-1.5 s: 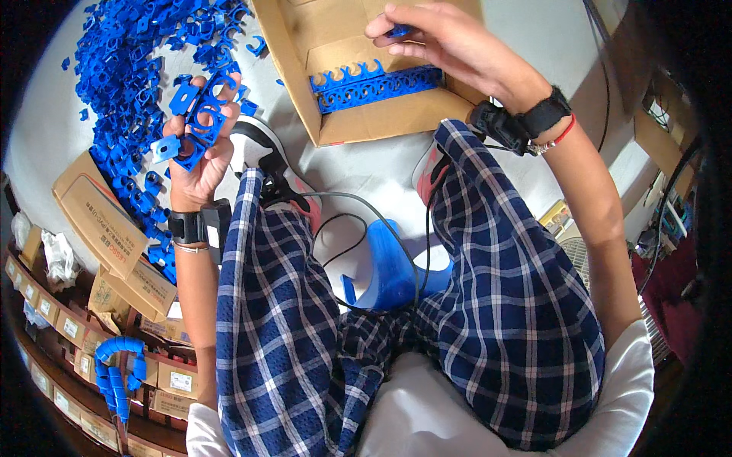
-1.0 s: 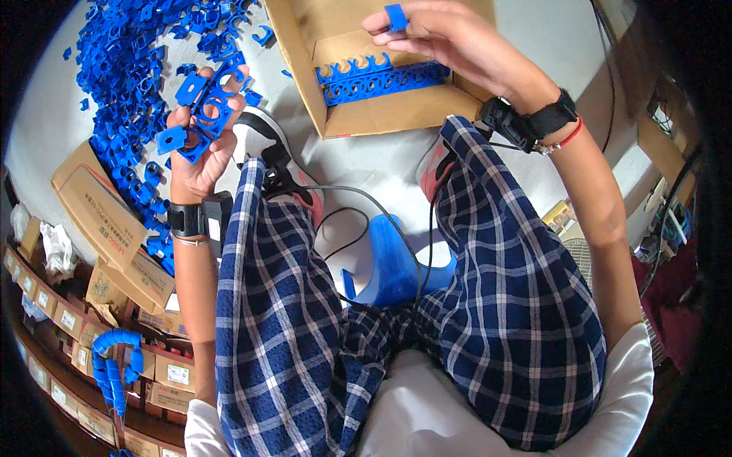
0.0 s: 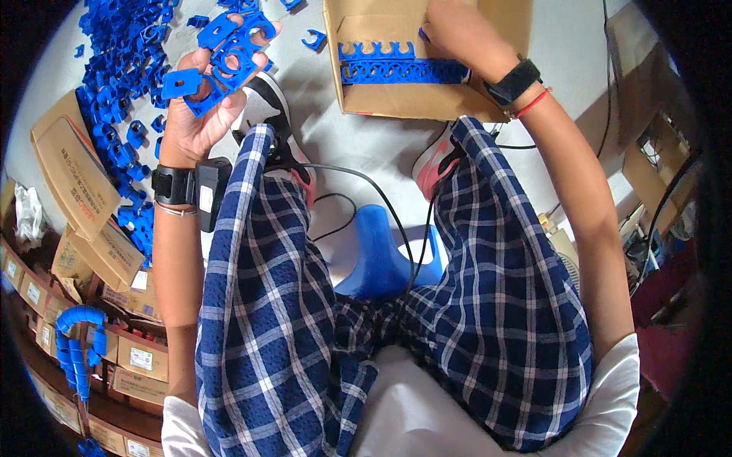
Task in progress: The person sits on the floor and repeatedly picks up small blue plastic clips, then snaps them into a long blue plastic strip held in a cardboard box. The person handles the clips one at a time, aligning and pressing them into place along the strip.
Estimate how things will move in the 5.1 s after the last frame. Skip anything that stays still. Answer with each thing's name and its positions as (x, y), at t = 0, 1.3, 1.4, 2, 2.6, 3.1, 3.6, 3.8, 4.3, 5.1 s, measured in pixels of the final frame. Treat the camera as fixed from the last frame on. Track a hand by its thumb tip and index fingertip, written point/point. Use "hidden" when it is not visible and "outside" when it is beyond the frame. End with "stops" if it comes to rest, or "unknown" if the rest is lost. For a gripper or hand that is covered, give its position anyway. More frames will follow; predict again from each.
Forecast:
bunch of blue plastic clips: (220, 64) (207, 76) (206, 77) (208, 76) (229, 72) (322, 81) (302, 87) (281, 98) (286, 66) (403, 23)
blue plastic clip: hidden hidden hidden hidden hidden (353, 30) (373, 23) (412, 7) (413, 48) (449, 43)
left hand: (186, 51)/(239, 21) (186, 73)/(220, 36) (185, 73)/(219, 36) (179, 67)/(224, 34) (200, 72)/(247, 31) (293, 33)/(352, 42) (284, 55)/(336, 34) (273, 65)/(299, 65) (337, 68)/(345, 54) (448, 33)/(445, 24)
right hand: (430, 24)/(438, 21) (431, 45)/(428, 42) (432, 41)/(429, 38) (418, 39)/(411, 30) (421, 29)/(425, 20) (374, 55)/(349, 5) (378, 53)/(382, 22) (411, 20)/outside (432, 35)/(405, 33) (462, 50)/(458, 37)

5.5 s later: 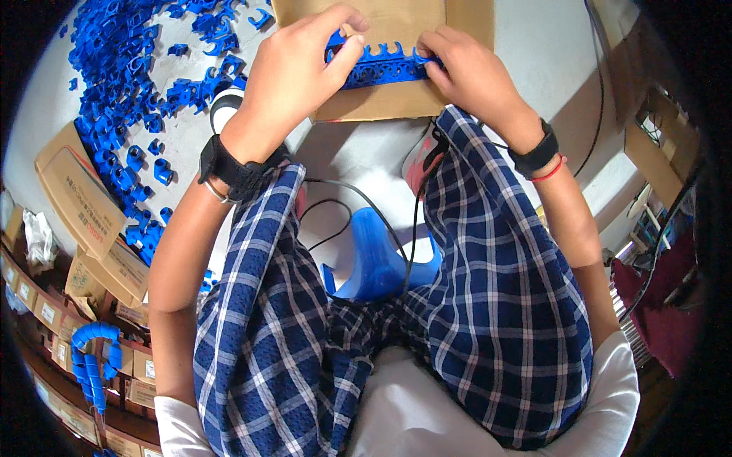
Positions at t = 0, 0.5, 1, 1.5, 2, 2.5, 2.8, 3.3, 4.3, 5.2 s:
bunch of blue plastic clips: (336, 43) hidden hidden hidden hidden (362, 64) (366, 67) (348, 58) (345, 63) hidden
blue plastic clip: (424, 57) (418, 47) (411, 46) stops
blue plastic clip: hidden hidden hidden hidden hidden (380, 54) (397, 52) (414, 37) (402, 42) (418, 33)
left hand: (362, 43)/(357, 29) (361, 80)/(365, 71) (358, 83)/(361, 72) (358, 80)/(360, 73) (363, 74)/(368, 58) (385, 81)/(384, 18) (400, 83)/(399, 26) (400, 53)/(391, 28) (378, 58)/(382, 47) (361, 65)/(361, 59)
right hand: (430, 58)/(425, 48) (429, 50)/(426, 44) (421, 54)/(418, 46) (419, 55)/(416, 51) (408, 47)/(401, 25) (381, 69)/(378, 42) (391, 66)/(391, 46) (399, 56)/(399, 26) (405, 51)/(395, 39) (428, 39)/(426, 32)

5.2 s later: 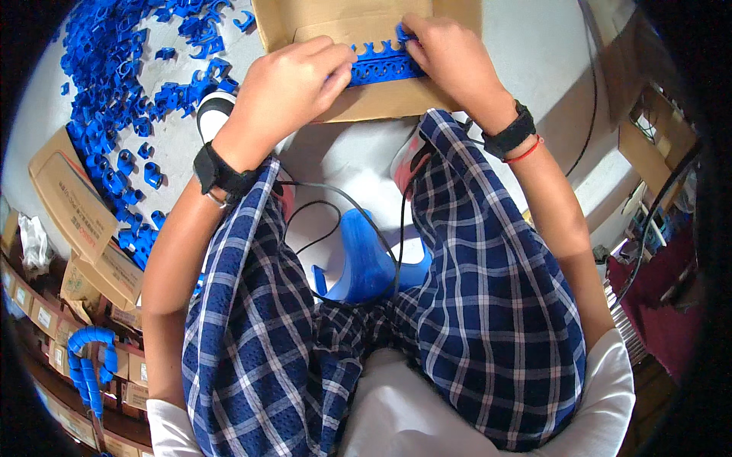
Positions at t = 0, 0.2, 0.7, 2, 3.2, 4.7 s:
blue plastic clip: (404, 32) (414, 38) (411, 47) (412, 45) (412, 45) hidden
blue plastic clip: hidden hidden hidden hidden (327, 4) (313, 39)
left hand: (346, 66)/(346, 59) (343, 78)/(344, 74) (347, 78)/(340, 78) (342, 79)/(341, 77) (362, 139)/(362, 130) (362, 129)/(362, 123)
right hand: (416, 38)/(414, 31) (427, 42)/(427, 40) (425, 44)/(421, 43) outside (325, 2)/(336, 0) (311, 34)/(309, 28)

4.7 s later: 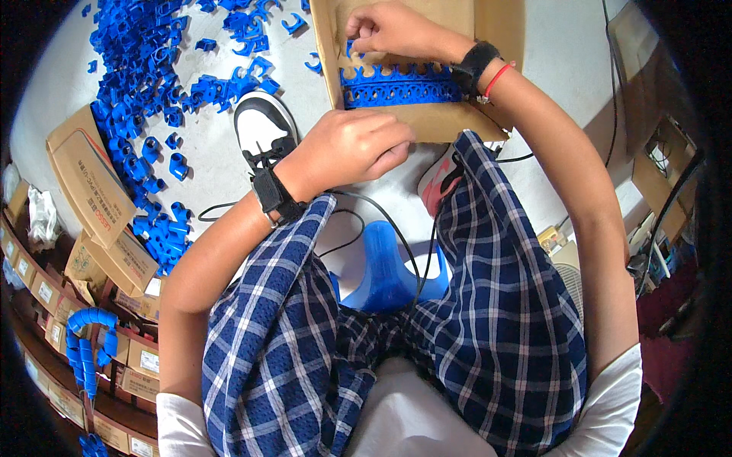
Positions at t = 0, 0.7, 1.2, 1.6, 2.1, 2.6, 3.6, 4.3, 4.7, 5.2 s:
bunch of blue plastic clips: hidden hidden hidden hidden hidden (331, 57) (308, 39) (313, 45) (314, 43) (321, 62)
blue plastic clip: (352, 49) (353, 64) (351, 70) (351, 70) (352, 70) (363, 69) stops
right hand: (353, 44)/(350, 37) (351, 58)/(354, 52) (354, 60)/(358, 55) (354, 61)/(358, 56) (355, 60)/(357, 56) outside (370, 50)/(357, 12) (367, 29)/(362, 17) (364, 16)/(348, 17) (369, 20)/(361, 18)

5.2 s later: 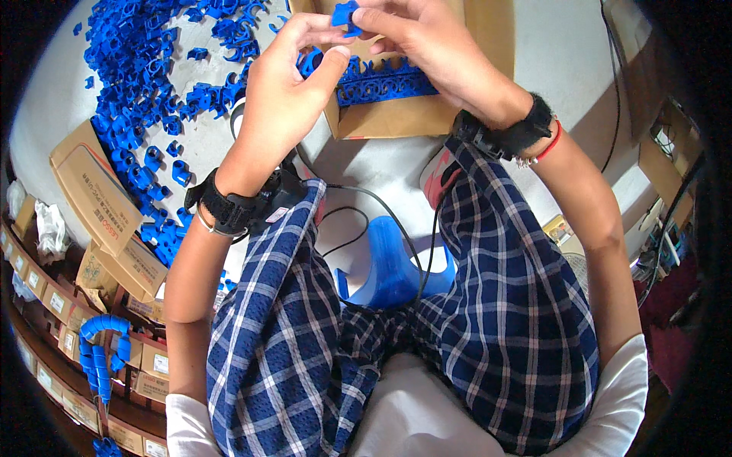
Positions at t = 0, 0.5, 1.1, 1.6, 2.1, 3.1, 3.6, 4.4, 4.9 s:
bunch of blue plastic clips: (309, 63) (302, 73) (304, 75) (305, 76) (305, 75) (305, 75) (310, 59) (319, 101) (325, 96)
blue plastic clip: (345, 17) (364, 53) (363, 61) (362, 62) (362, 62) (360, 63) hidden hidden hidden
blue plastic clip: hidden hidden hidden hidden hidden hidden (319, 56) (341, 66) (349, 24)
left hand: (342, 50)/(340, 26) (328, 62)/(337, 48) (332, 64)/(342, 55) (333, 64)/(342, 57) (336, 63)/(345, 57) (329, 62)/(338, 56) (325, 68)/(333, 27) (317, 45)/(363, 71) (323, 42)/(367, 56)
right hand: (352, 17)/(346, 16) (369, 48)/(370, 43) (368, 51)/(371, 48) (365, 54)/(372, 48) (364, 54)/(363, 49) (362, 48)/(358, 40) (355, 57)/(339, 33) (371, 61)/(339, 34) (365, 20)/(366, 17)

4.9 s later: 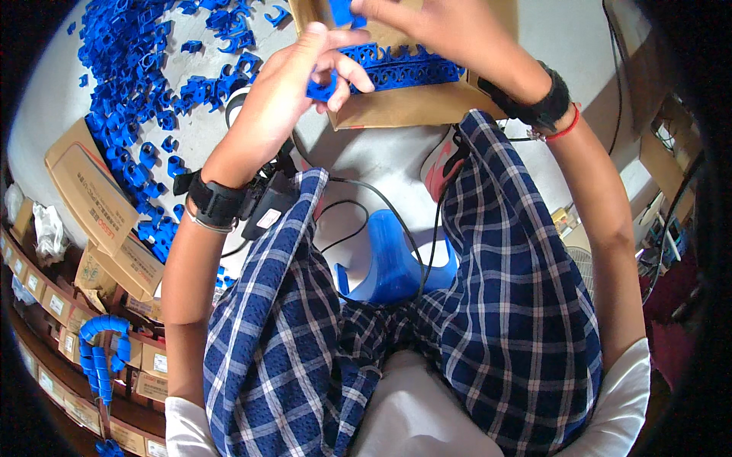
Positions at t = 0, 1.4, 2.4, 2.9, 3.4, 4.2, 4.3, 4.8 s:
blue plastic clip: (345, 11) (385, 51) (384, 50) (383, 50) (383, 49) (380, 52) hidden hidden
left hand: (319, 29)/(364, 44) (366, 122)/(369, 115) stops
right hand: (362, 6)/(363, 5) (391, 39)/(396, 37) (392, 35)/(395, 34) (388, 36)/(392, 34) (390, 39)/(390, 35) (384, 41)/(370, 32) (373, 47)/(355, 37) (371, 51)/(358, 44)

